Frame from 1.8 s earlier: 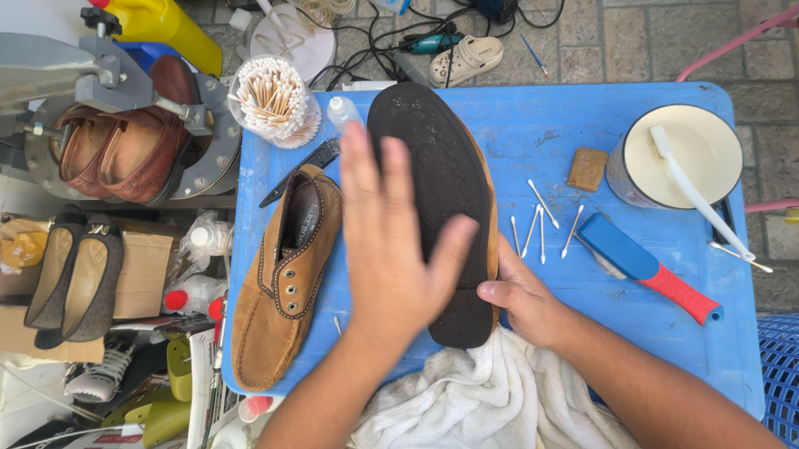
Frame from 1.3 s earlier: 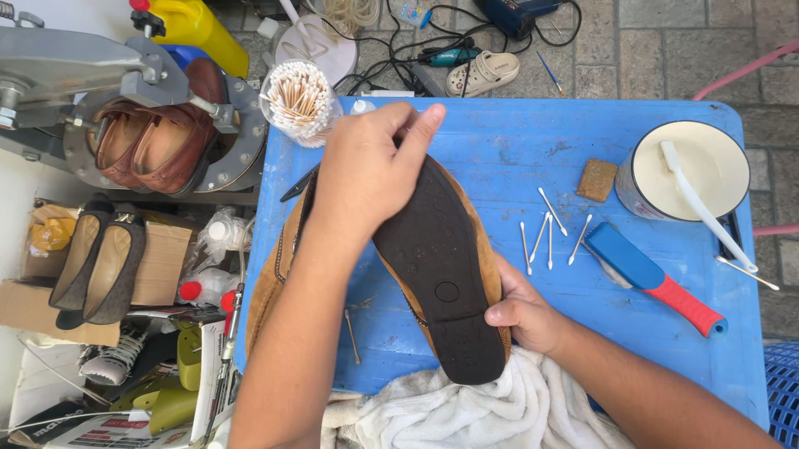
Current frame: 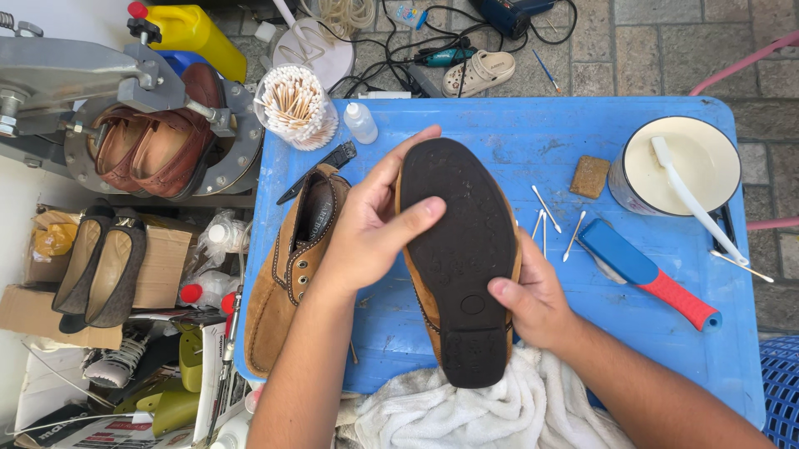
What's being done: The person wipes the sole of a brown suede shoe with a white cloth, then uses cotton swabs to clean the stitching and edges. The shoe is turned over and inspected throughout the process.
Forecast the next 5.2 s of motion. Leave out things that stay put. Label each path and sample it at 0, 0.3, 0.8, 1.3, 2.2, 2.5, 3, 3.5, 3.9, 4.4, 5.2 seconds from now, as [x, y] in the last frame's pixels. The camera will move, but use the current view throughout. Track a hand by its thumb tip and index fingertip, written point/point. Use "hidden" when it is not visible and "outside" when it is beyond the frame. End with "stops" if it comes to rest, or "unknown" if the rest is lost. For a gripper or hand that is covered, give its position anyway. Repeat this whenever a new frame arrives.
brown suede shoe: [459, 259] [461, 261] [465, 259] [465, 259] [492, 239] [471, 227] [434, 235] [415, 243] [417, 252] [454, 258] [439, 279]
left hand: [443, 206]/[437, 138] [433, 206]/[439, 162] [434, 245]/[430, 128] [422, 255]/[421, 126] [515, 363]/[458, 275] [482, 351]/[444, 276] [454, 339]/[402, 256] [387, 275]/[383, 261] [354, 248]/[407, 237] [444, 370]/[406, 273] [374, 311]/[393, 309]
right hand: [497, 282]/[486, 226] [502, 279]/[487, 221] [508, 276]/[493, 214] [507, 290]/[491, 216] [534, 235]/[515, 191] [504, 272]/[486, 203] [462, 317]/[469, 212] [450, 334]/[459, 241] [517, 256]/[507, 198] [491, 246]/[485, 213] [487, 261]/[519, 171]

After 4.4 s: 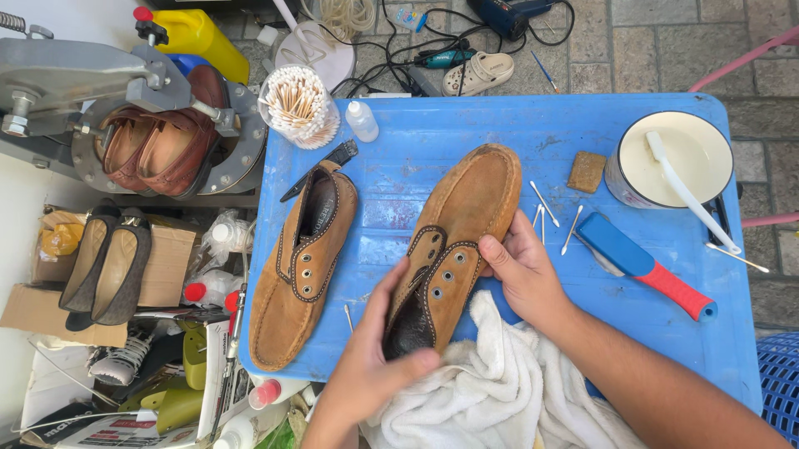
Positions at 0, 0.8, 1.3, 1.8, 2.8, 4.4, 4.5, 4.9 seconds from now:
brown suede shoe: [452, 252] [437, 273] [449, 235] [449, 242] [202, 363] [306, 286] stops
cotton swab: [348, 319] hidden hidden hidden hidden hidden [333, 345] [569, 290]
left hand: [442, 359]/[405, 267] [374, 306]/[393, 304] [374, 313]/[359, 256] [400, 343]/[389, 288] [176, 435]/outside unknown
right hand: [487, 240]/[481, 208] [484, 253]/[513, 167] [525, 209]/[547, 168] [533, 212]/[543, 158] [383, 244]/[347, 197] [659, 358]/[677, 336] [747, 320]/[760, 312] [746, 268]/[759, 249]

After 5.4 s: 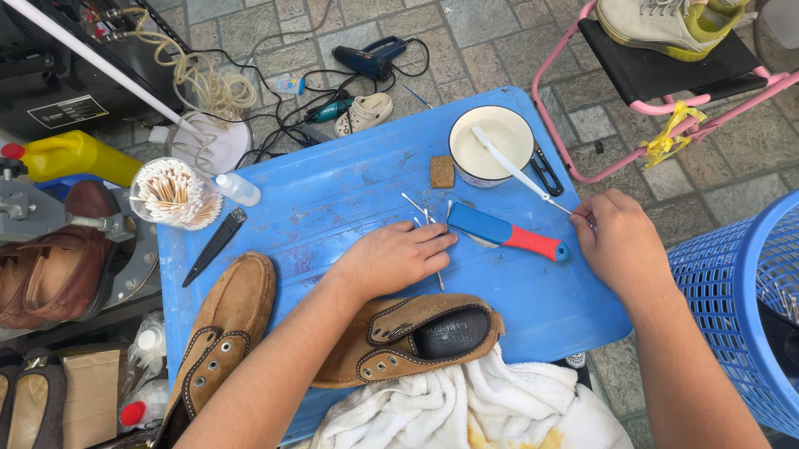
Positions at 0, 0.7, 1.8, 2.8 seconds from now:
cotton swab: [439, 277] [453, 264] hidden hidden
cotton swab: [564, 210] [501, 266] [393, 311] [357, 318]
small bunch of cotton swabs: [427, 220] [439, 257] [338, 269] [322, 273]
left hand: [426, 265]/[433, 260] [424, 259]/[427, 252] [340, 276]/[325, 280] [320, 285]/[309, 289]
right hand: [578, 221]/[584, 216] [515, 279]/[514, 264] [404, 316]/[405, 304] [401, 328]/[369, 301]

